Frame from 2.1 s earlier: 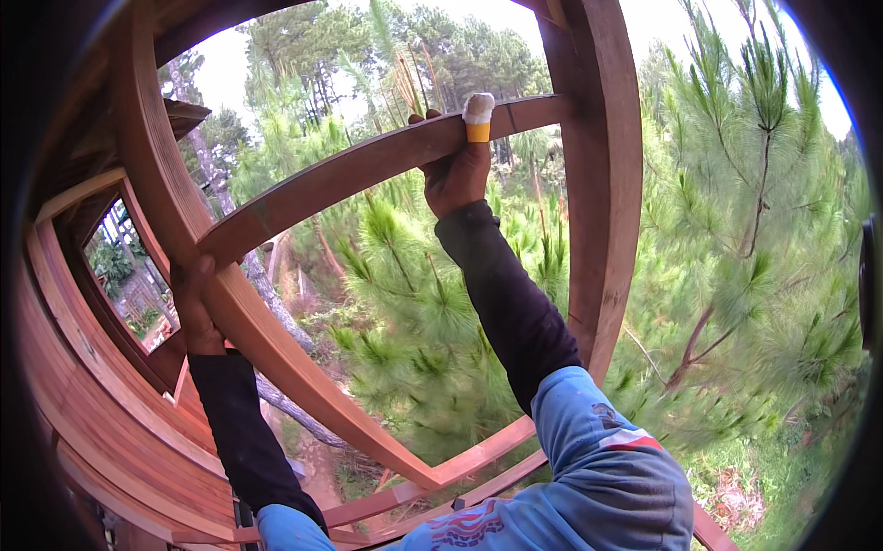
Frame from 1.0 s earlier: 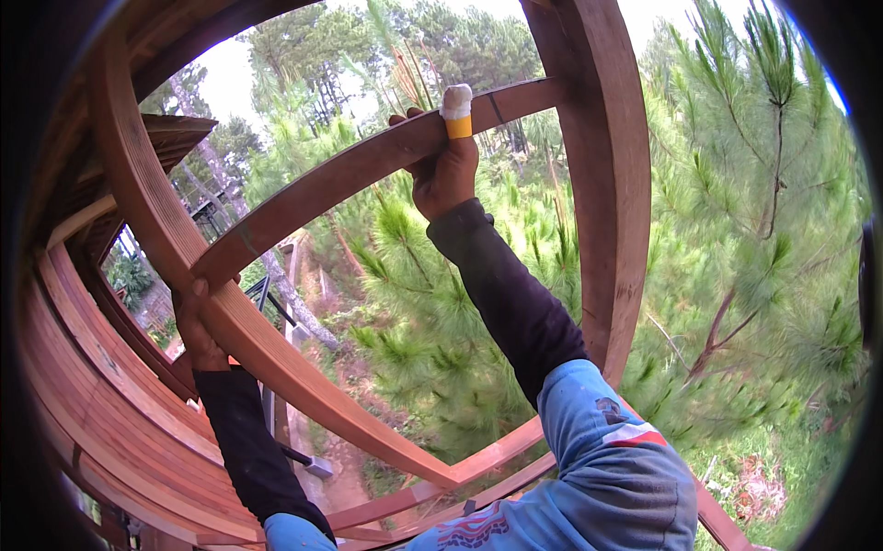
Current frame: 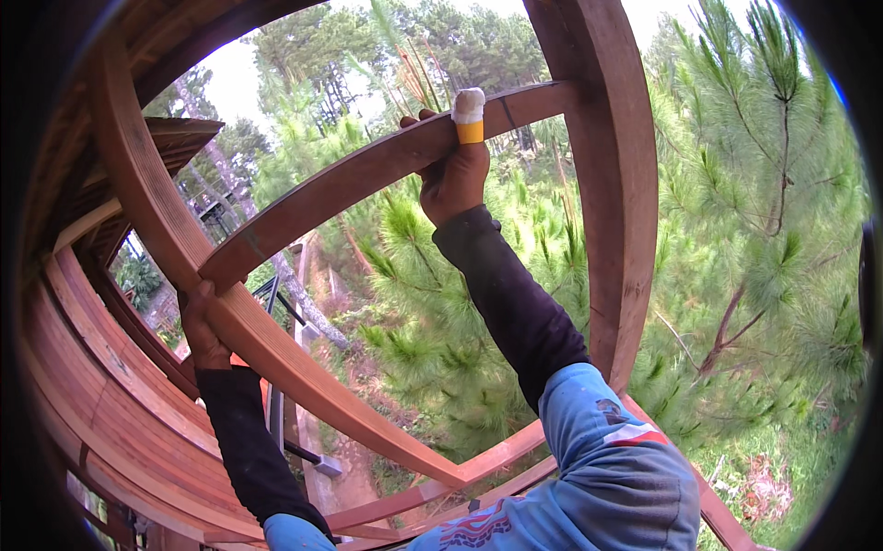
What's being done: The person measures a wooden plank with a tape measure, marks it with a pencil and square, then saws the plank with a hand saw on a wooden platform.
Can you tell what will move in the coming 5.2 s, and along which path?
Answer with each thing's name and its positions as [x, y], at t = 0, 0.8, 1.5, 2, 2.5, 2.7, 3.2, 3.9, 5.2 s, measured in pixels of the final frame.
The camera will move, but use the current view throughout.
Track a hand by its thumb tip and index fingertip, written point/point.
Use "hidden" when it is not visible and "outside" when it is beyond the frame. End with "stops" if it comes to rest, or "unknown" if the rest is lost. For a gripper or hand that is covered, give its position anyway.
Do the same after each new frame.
short dark wooden plank: [375, 165] [374, 167] [372, 166] [366, 153] [367, 158] [378, 183] [469, 326] [340, 514] outside
left hand: [203, 281]/[211, 257] [209, 278]/[222, 252] [223, 272]/[209, 246] [201, 268]/[201, 248] [199, 273]/[203, 247] [192, 261]/[207, 237] [212, 302]/[189, 282] [375, 545]/[344, 519] outside
right hand: [472, 106]/[431, 113] [480, 106]/[451, 105] [486, 96]/[447, 94] [465, 85]/[441, 92] [468, 91]/[437, 96] [506, 118]/[464, 108] [505, 310]/[442, 266] [334, 505]/[336, 525] outside

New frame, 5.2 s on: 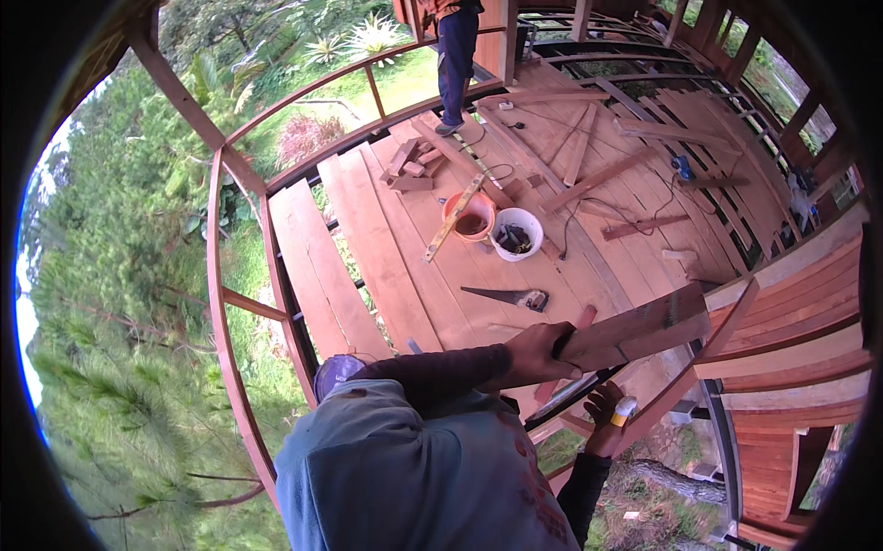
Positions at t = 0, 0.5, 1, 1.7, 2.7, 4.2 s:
short dark wooden plank: [586, 350] [549, 277] [540, 235] [599, 230] [655, 179] [667, 228]
long grooved wooden plank: hidden hidden hidden hidden [746, 231] [730, 247]
left hand: [575, 378]/[573, 339] [546, 311]/[535, 280] [540, 249]/[529, 244] [602, 240]/[583, 238] [659, 182]/[641, 180] [681, 224]/[667, 215]
right hand: [624, 400]/[611, 383] [589, 335]/[574, 328] [571, 409]/[564, 408] [648, 340]/[644, 337] [688, 263]/[686, 265] [687, 277]/[688, 278]

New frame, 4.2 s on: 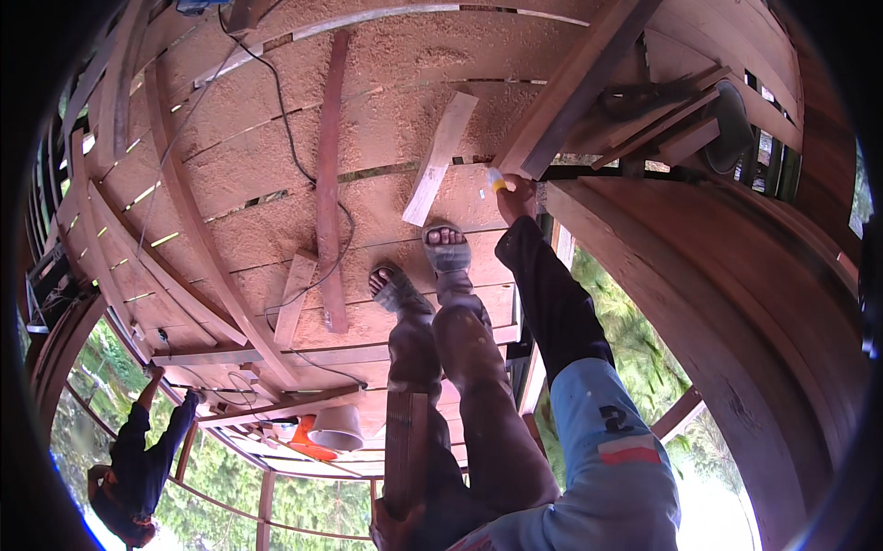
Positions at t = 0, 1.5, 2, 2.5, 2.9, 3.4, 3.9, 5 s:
short dark wooden plank: [404, 468] [419, 448] [395, 433] [402, 447] [413, 477] [404, 502] [474, 508] [523, 512]
long grooved wooden plank: [573, 80] [435, 142] [477, 120] [499, 196] [531, 282] [447, 346] [321, 427] [392, 513]
left hand: [421, 507]/[390, 500] [433, 486]/[409, 485] [412, 476]/[387, 464] [415, 474]/[413, 477] [404, 473]/[411, 466] [419, 514]/[420, 505] [480, 516]/[505, 502] [520, 523]/[536, 501]
right hand: [500, 190]/[504, 175] [433, 213]/[438, 179] [471, 134]/[485, 123] [515, 190]/[509, 193] [558, 200]/[546, 210] [467, 291]/[499, 267] [345, 385]/[325, 342] [370, 499]/[353, 486]

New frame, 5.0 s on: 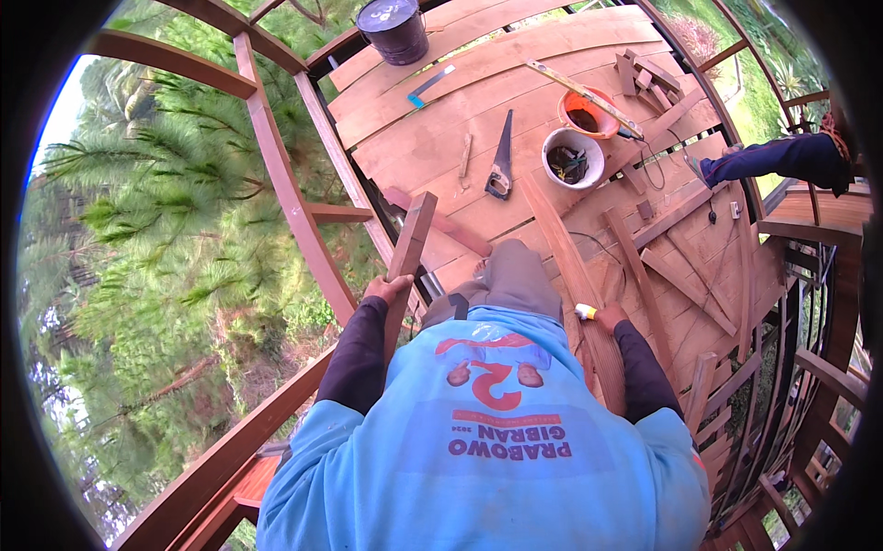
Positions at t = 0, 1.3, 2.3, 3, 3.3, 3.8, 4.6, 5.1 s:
short dark wooden plank: [402, 269] [388, 109] [403, 121] [407, 130] [408, 128] [420, 121] [454, 129] [450, 131]
long grooved wooden plank: [577, 289] [432, 119] [434, 121] [456, 106] stops
left hand: [410, 278]/[395, 283] [395, 128]/[376, 128] [408, 131]/[396, 121] [411, 139]/[404, 125] [411, 139]/[404, 121] [419, 132]/[408, 118] [445, 142]/[441, 125] [442, 142]/[442, 123]
right hand: [594, 317]/[603, 314] [480, 122]/[478, 115] [475, 97]/[471, 94] [500, 130]/[500, 130] [508, 142]/[507, 140] [521, 166]/[522, 163] [503, 208]/[507, 204] [563, 180]/[566, 182]

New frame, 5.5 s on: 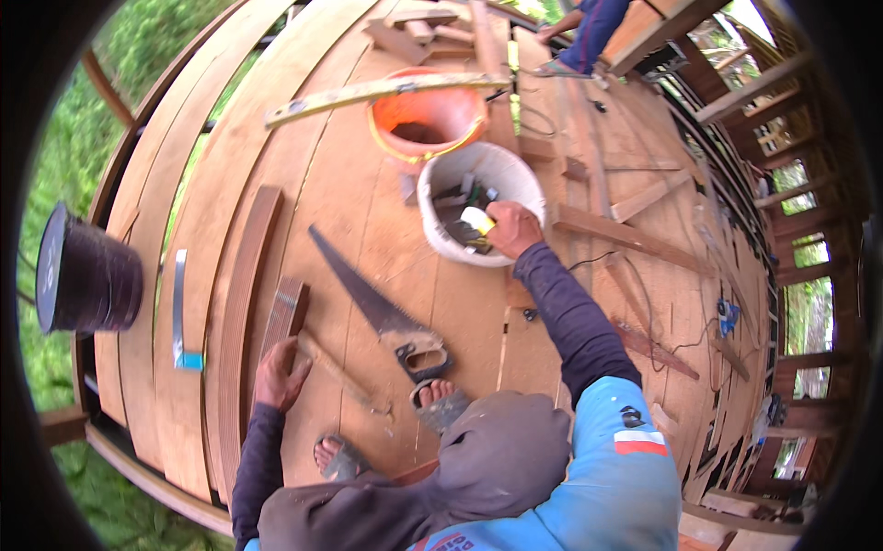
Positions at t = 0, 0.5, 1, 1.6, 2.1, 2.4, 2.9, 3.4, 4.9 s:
short dark wooden plank: [280, 337] [293, 312] [293, 312] [293, 312] [293, 312] [273, 363] [269, 352] [234, 348] [215, 418]
yellow tape measure: [469, 231] [380, 287] [328, 314] [330, 338] [359, 382] [353, 367] [357, 358] [353, 339] [370, 397]
left hand: [309, 362]/[295, 339] [408, 316]/[386, 263] [297, 286]/[317, 284] [281, 297]/[295, 301] [192, 305]/[211, 300] [257, 348]/[243, 339] [284, 377]/[253, 361] [217, 343]/[235, 332] [166, 411]/[175, 386]
right hand: [489, 223]/[494, 220] [387, 240]/[396, 239] [340, 295]/[321, 263] [324, 353]/[305, 314] [352, 403]/[332, 376] [341, 383]/[333, 359] [347, 361]/[341, 341] [338, 340]/[330, 316] [374, 426]/[353, 382]

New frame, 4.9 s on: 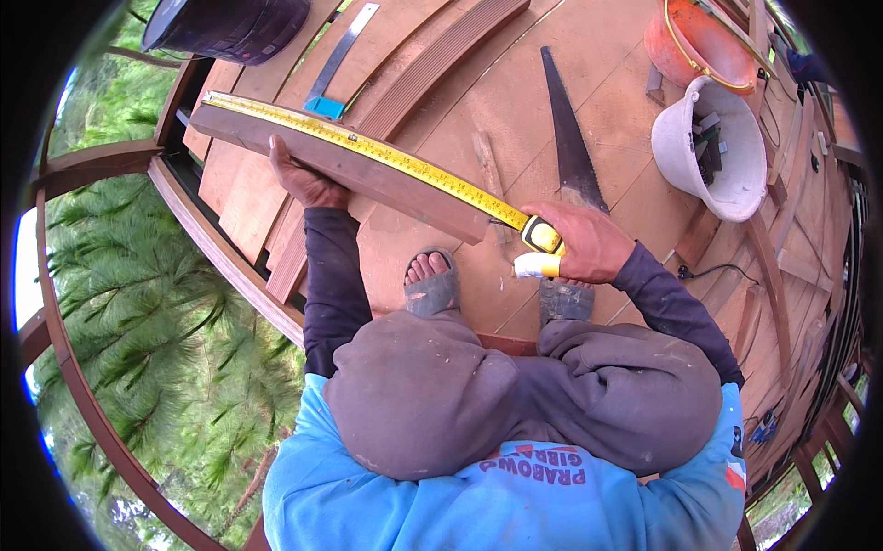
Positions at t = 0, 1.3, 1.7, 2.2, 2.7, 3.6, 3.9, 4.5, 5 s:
short dark wooden plank: [338, 165] [339, 169] [340, 169] [344, 170] [343, 170] [346, 174] [346, 175] [348, 174] [323, 138]
yellow tape measure: [542, 237] [551, 233] [550, 234] [552, 234] [551, 233] [551, 235] [551, 235] [551, 234] [561, 226]
left hand: [269, 141]/[296, 122] [264, 146]/[285, 126] [267, 145]/[282, 128] [270, 144]/[284, 129] [271, 146]/[283, 132] [277, 150]/[289, 136] [276, 149]/[289, 135] [279, 148]/[294, 136] [308, 89]/[313, 93]
right hand: [527, 271]/[529, 211] [535, 265]/[537, 209] [534, 268]/[537, 208] [548, 266]/[538, 208] [534, 270]/[537, 209] [553, 270]/[537, 209] [555, 271]/[538, 209] [549, 267]/[539, 210] [543, 247]/[552, 196]

